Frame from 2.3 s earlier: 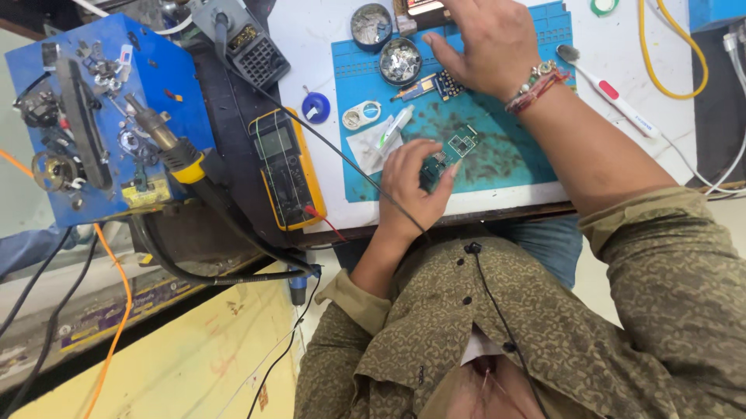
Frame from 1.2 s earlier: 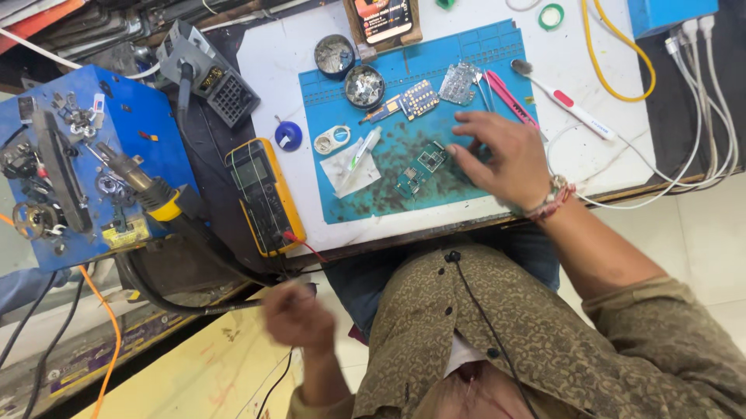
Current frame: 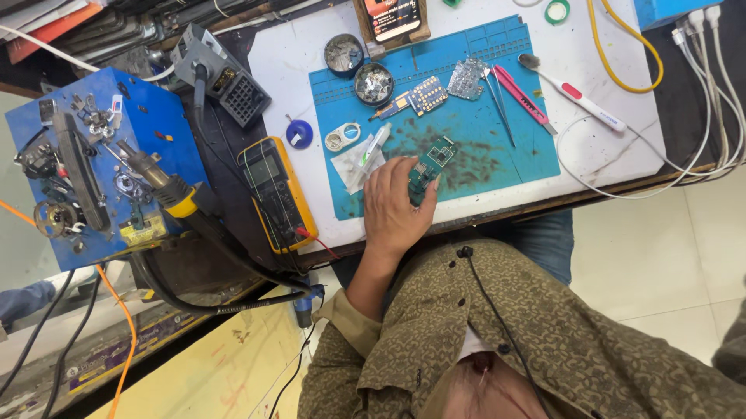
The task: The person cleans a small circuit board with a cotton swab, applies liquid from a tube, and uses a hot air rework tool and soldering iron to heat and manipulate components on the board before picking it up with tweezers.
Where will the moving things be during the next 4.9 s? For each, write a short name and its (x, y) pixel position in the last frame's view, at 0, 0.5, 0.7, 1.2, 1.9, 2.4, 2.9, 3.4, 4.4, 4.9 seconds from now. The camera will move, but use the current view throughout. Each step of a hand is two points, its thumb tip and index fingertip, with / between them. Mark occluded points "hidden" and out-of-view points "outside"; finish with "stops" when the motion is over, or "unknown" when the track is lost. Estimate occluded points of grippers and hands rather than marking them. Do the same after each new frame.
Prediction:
opened smartphone with exposed battery: hidden hidden (525, 80) (471, 187) (480, 172) (479, 170) (476, 172) (543, 129) hidden hidden

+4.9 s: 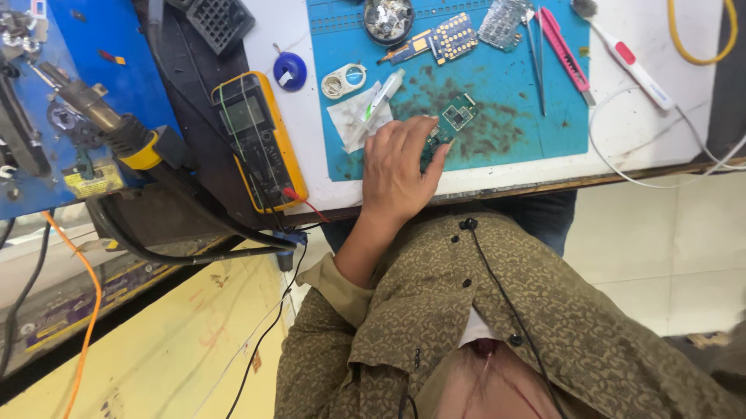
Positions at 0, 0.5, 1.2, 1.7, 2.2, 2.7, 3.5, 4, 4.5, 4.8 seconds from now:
metal tweezers: (537, 61) (570, 55) (499, 137) (491, 138) (482, 137) (492, 141) (494, 141) (517, 137) hidden hidden
pink utility knife: (565, 54) (565, 54) (565, 54) (565, 54) (565, 54) (565, 54) (565, 54) (565, 54) (552, 49) (570, 33)
left hand: (444, 148)/(433, 118) (442, 150)/(430, 119) (440, 148)/(430, 120) (359, 181)/(375, 173) (73, 150)/(76, 157) (447, 146)/(434, 114) (444, 146)/(433, 116) (443, 144)/(432, 115) stops
right hand: (574, 86)/(599, 81) (600, 79)/(595, 78) (478, 128)/(479, 120) (475, 126)/(477, 120) (466, 126)/(470, 121) (475, 127)/(477, 120) (476, 129)/(476, 122) (497, 118)/(499, 114) (565, 79)/(577, 60) (559, 73)/(568, 57)

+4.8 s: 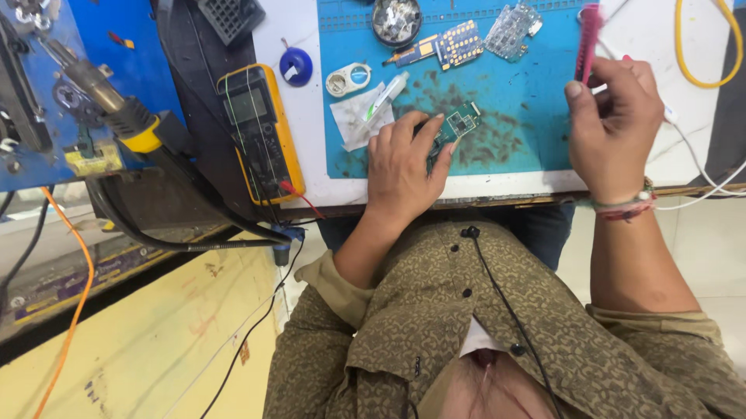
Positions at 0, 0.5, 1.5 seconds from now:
pink utility knife: (586, 49) (527, 140) (509, 140)
right hand: (571, 88)/(582, 72) (495, 125)/(510, 121) (479, 125)/(487, 118)

